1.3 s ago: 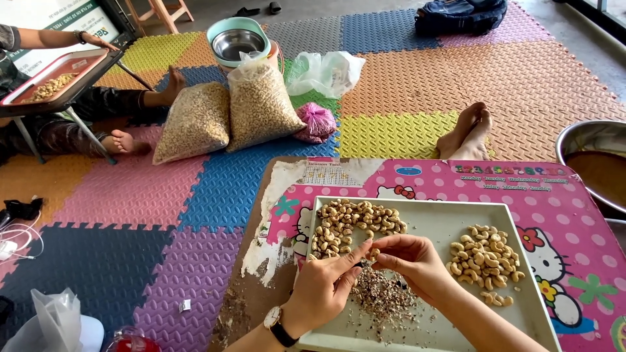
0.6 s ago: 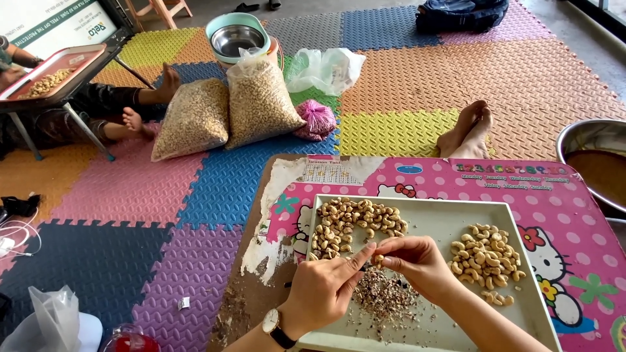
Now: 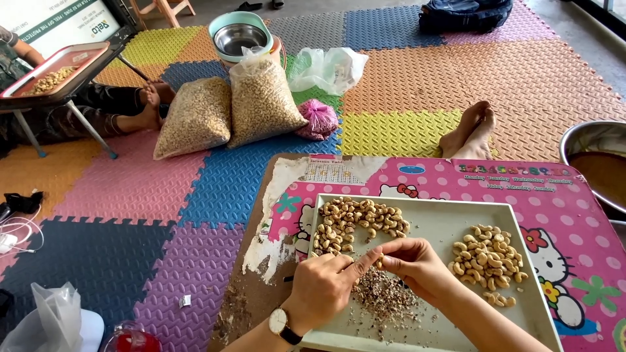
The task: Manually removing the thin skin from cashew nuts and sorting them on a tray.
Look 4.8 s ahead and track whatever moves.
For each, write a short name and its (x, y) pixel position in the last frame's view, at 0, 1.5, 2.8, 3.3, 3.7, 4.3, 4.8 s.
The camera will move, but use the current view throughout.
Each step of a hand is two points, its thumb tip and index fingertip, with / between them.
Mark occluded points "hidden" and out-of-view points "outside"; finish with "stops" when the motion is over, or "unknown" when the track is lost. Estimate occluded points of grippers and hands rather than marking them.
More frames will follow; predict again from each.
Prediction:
left hand: (356, 268)/(377, 245) (360, 272)/(360, 266) (360, 269)/(360, 265) (360, 270)/(356, 272) (361, 276)/(362, 278) stops

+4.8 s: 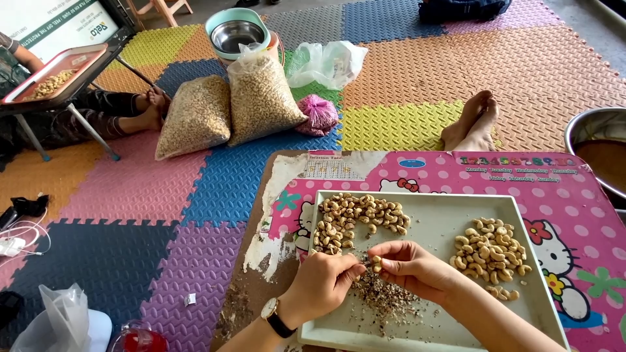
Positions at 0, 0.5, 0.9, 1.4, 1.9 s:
small black-handled knife: (364, 263) (363, 270) (363, 267) (323, 249) (330, 241)
left hand: (360, 270)/(358, 272) (360, 278)/(352, 280) (359, 273)/(350, 277) (340, 250)/(345, 248) (332, 243)/(332, 241)
right hand: (384, 264)/(373, 253) (383, 272)/(372, 263) (381, 264)/(373, 258) (373, 259)/(364, 245) (472, 254)/(469, 246)

